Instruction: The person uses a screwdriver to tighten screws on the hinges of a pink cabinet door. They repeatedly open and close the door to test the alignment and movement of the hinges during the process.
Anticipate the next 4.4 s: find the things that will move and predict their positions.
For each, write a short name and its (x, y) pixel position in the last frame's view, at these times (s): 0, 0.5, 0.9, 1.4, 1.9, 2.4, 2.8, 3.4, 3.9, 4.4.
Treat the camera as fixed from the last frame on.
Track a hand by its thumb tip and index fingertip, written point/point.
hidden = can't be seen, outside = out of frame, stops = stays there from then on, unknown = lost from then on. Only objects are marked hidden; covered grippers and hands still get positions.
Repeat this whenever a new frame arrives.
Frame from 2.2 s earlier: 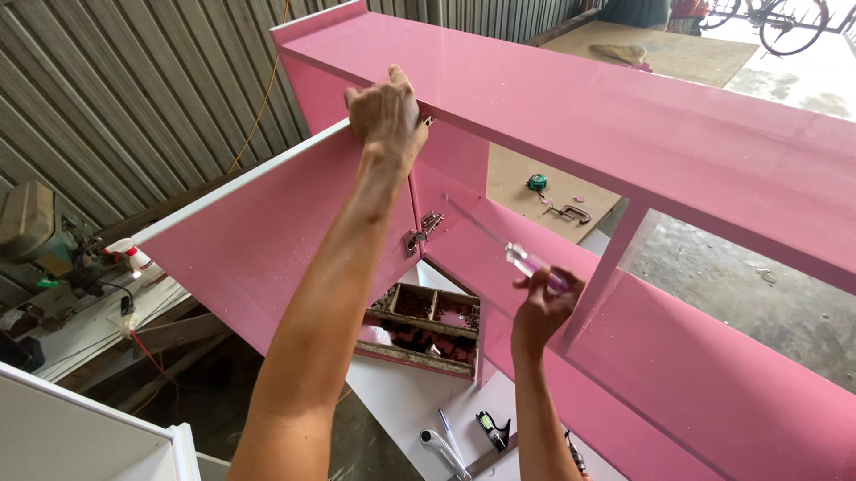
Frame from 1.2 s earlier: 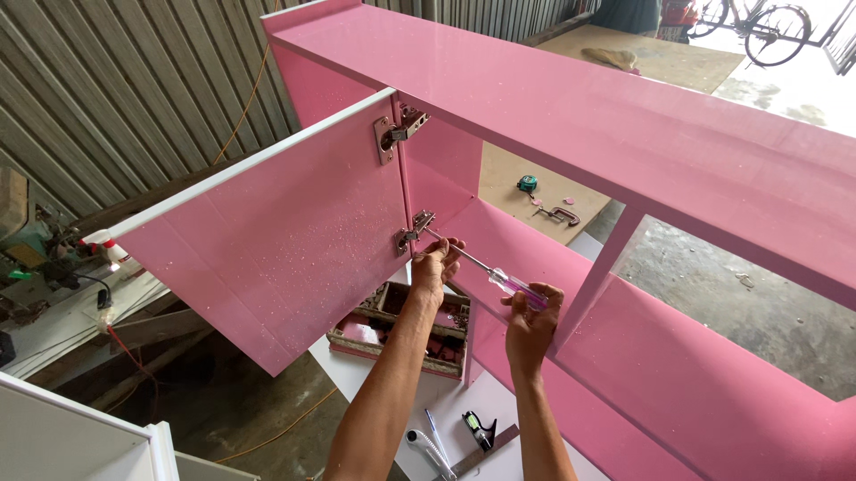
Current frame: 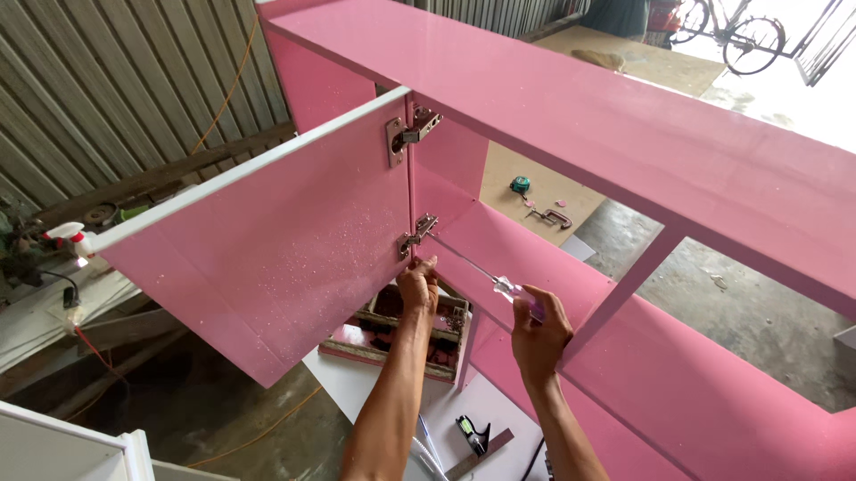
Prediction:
right hand: (520, 290)/(523, 284) (530, 288)/(538, 285) (540, 284)/(552, 277) (538, 281)/(547, 282) (548, 277)/(542, 289) (541, 275)/(540, 284) (531, 277)/(535, 287) (537, 277)/(536, 287) stops

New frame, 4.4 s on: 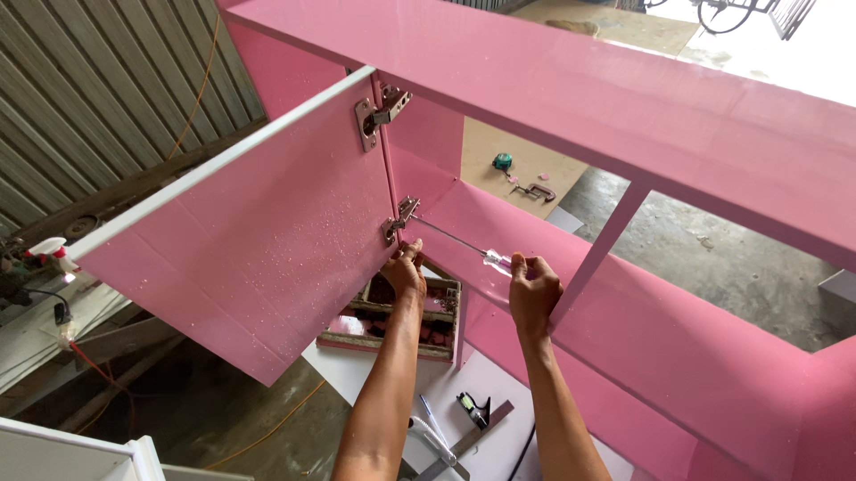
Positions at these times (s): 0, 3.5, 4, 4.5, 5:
screwdriver with clear purple handle: (486, 254) hidden (468, 473) outside outside
pink cabinet door with white edge: (258, 228) (403, 170) (494, 207) (444, 193) (408, 184)
left hand: (420, 241)/(397, 235) (391, 148)/(375, 92) (393, 245)/(396, 218) (382, 197)/(386, 179) (380, 100)/(408, 83)

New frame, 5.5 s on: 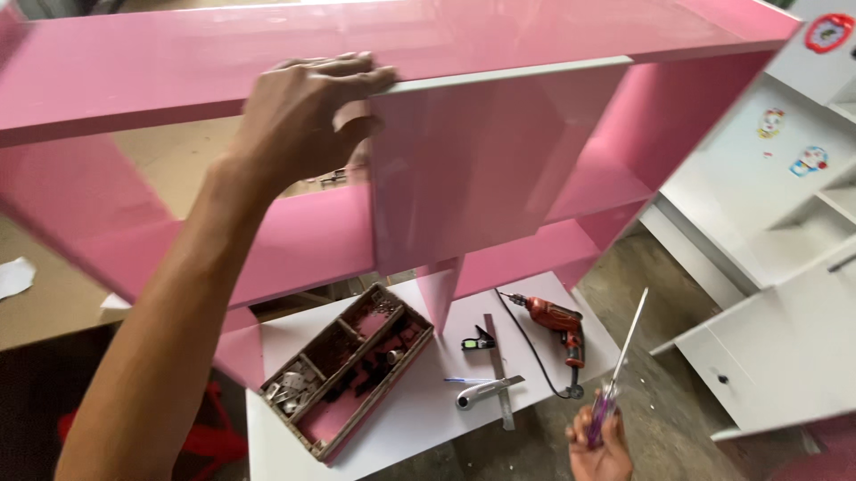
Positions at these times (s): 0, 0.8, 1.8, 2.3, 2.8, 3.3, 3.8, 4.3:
screwdriver with clear purple handle: (613, 382) (612, 218) (516, 172) (487, 167) (476, 143) (478, 141) (495, 144) (467, 116)
pink cabinet door with white edge: (481, 167) (586, 133) (581, 253) (529, 256) (471, 290) (431, 291) (428, 288) (421, 389)
left hand: (373, 116)/(399, 76) (669, 87)/(636, 57) (645, 349)/(633, 305) (511, 255)/(479, 192) (427, 133)/(385, 62) (385, 115)/(335, 64) (381, 123)/(325, 66) (374, 129)/(320, 69)
right hand: (610, 420)/(598, 396) (622, 252)/(617, 233) (542, 196)/(525, 175) (513, 188)/(497, 168) (504, 141)/(491, 136) (503, 143)/(490, 137) (516, 159)/(507, 145) (497, 109)/(487, 113)

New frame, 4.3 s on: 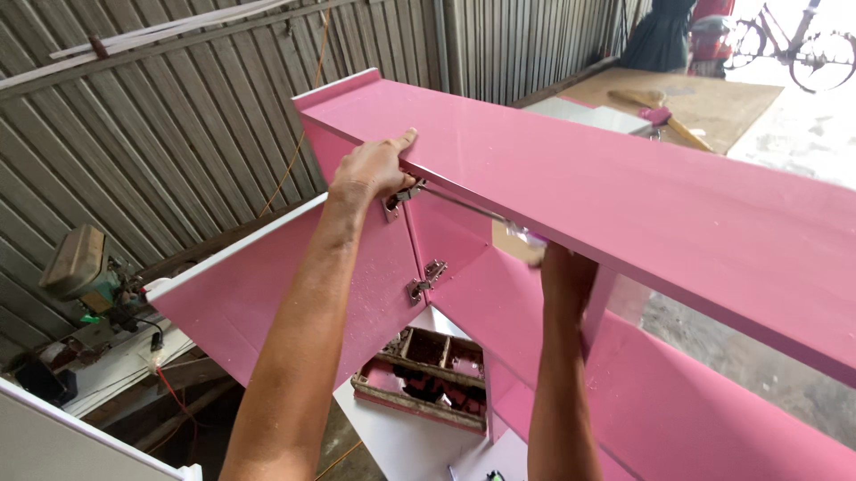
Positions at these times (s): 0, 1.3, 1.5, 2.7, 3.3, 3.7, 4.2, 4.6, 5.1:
left hand: (412, 183)/(412, 136) (410, 183)/(413, 138) (409, 184)/(412, 138) (413, 179)/(417, 140) (405, 172)/(420, 138) (406, 175)/(420, 138) (411, 171)/(419, 140) (400, 165)/(420, 140) (399, 172)/(420, 142)
right hand: (553, 238)/(549, 237) (585, 248)/(573, 233) (589, 238)/(600, 237) (538, 234)/(559, 222) (554, 232)/(565, 217) (550, 230)/(568, 214) (537, 246)/(574, 221) (541, 238)/(570, 214) (546, 240)/(571, 214)

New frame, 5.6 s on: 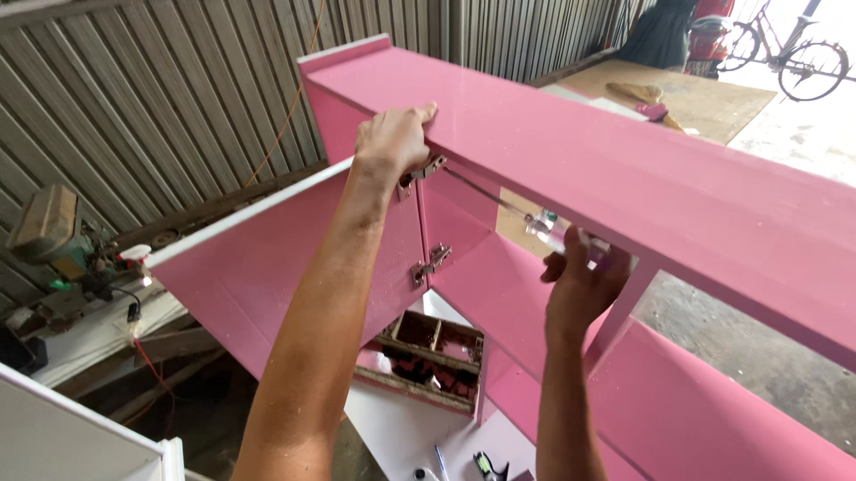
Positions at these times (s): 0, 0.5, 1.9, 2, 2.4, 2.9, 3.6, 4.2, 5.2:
screwdriver with clear purple handle: (528, 219) (535, 218) (545, 216) (546, 216) (556, 221) hidden hidden hidden hidden
pink cabinet door with white edge: (272, 277) (274, 278) (272, 279) (270, 280) (271, 277) (258, 282) stops
left hand: (418, 142)/(437, 110) (413, 144)/(436, 112) (420, 150)/(438, 112) (422, 153)/(433, 111) (422, 153)/(436, 111) (414, 172)/(436, 112) (411, 171)/(434, 111) (415, 169)/(436, 113) (400, 154)/(440, 106)
right hand: (574, 232)/(588, 231) (575, 233)/(579, 238) (573, 218)/(578, 216) (573, 223)/(583, 215) (564, 227)/(603, 205) (564, 228)/(571, 249) (557, 222)/(578, 209) (570, 230)/(565, 241) (575, 222)/(574, 234)

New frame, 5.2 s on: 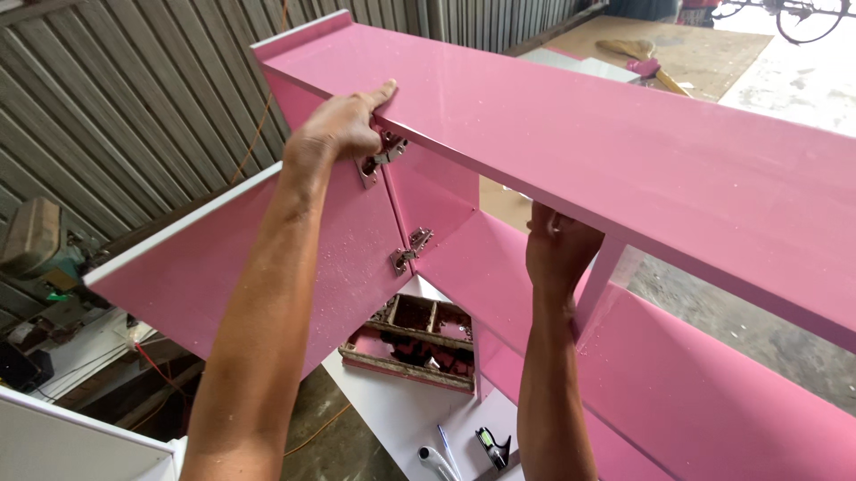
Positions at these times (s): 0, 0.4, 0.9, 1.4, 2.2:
left hand: (356, 138)/(396, 82) (363, 138)/(395, 83) (372, 149)/(396, 86) (393, 162)/(395, 85) (385, 163)/(391, 87)
right hand: (543, 196)/(542, 208) (562, 194)/(563, 179) (551, 220)/(550, 212) (540, 203)/(538, 198) (549, 207)/(562, 194)

